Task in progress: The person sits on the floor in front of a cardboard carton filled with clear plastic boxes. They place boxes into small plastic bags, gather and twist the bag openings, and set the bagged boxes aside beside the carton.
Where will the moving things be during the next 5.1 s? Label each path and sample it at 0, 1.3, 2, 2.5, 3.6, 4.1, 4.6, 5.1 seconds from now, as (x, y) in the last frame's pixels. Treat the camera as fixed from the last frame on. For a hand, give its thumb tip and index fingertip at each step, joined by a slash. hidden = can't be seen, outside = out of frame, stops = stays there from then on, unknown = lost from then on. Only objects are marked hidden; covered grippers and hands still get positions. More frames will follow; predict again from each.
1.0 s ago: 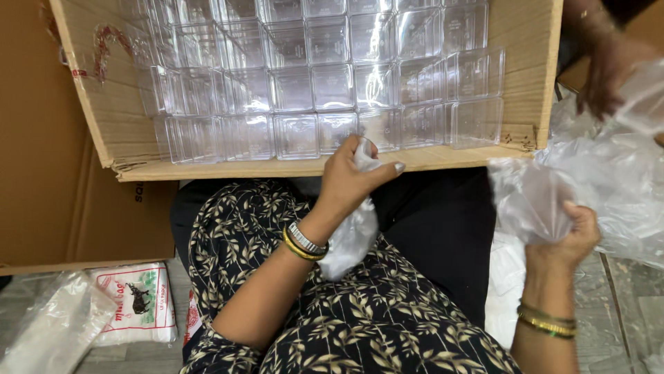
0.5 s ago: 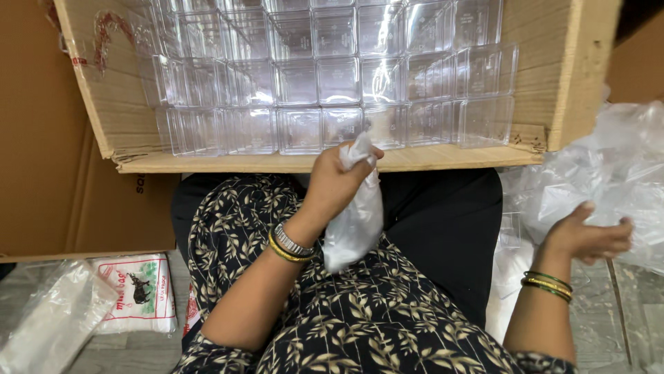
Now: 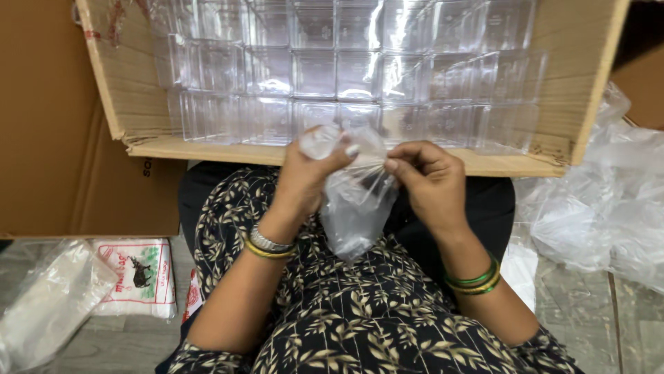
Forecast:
bunch of clear plastic bags: (349, 199) (312, 207) (292, 182) (328, 205) (358, 192) (368, 188) (335, 198) (319, 232)
small clear plastic bag: (365, 171) (303, 154) (303, 112) (344, 129) (576, 202) (576, 202) hidden hidden
clear plastic box: (357, 119) (357, 119) (320, 132) (361, 142) (575, 208) (575, 208) hidden hidden
small clear plastic bag: hidden hidden hidden hidden hidden hidden (357, 184) (328, 186)
left hand: (350, 153)/(346, 136) (297, 154)/(305, 150) (294, 106)/(294, 101) (329, 130)/(332, 122) (377, 164)/(377, 147) (388, 165)/(380, 157) (340, 166)/(335, 157) (295, 159)/(309, 172)
right hand: (385, 160)/(386, 151) (396, 113)/(386, 123) (333, 109)/(324, 95) (404, 122)/(384, 100) (609, 214)/(618, 200) (423, 180)/(432, 165) (368, 157)/(373, 151) (364, 145)/(357, 150)

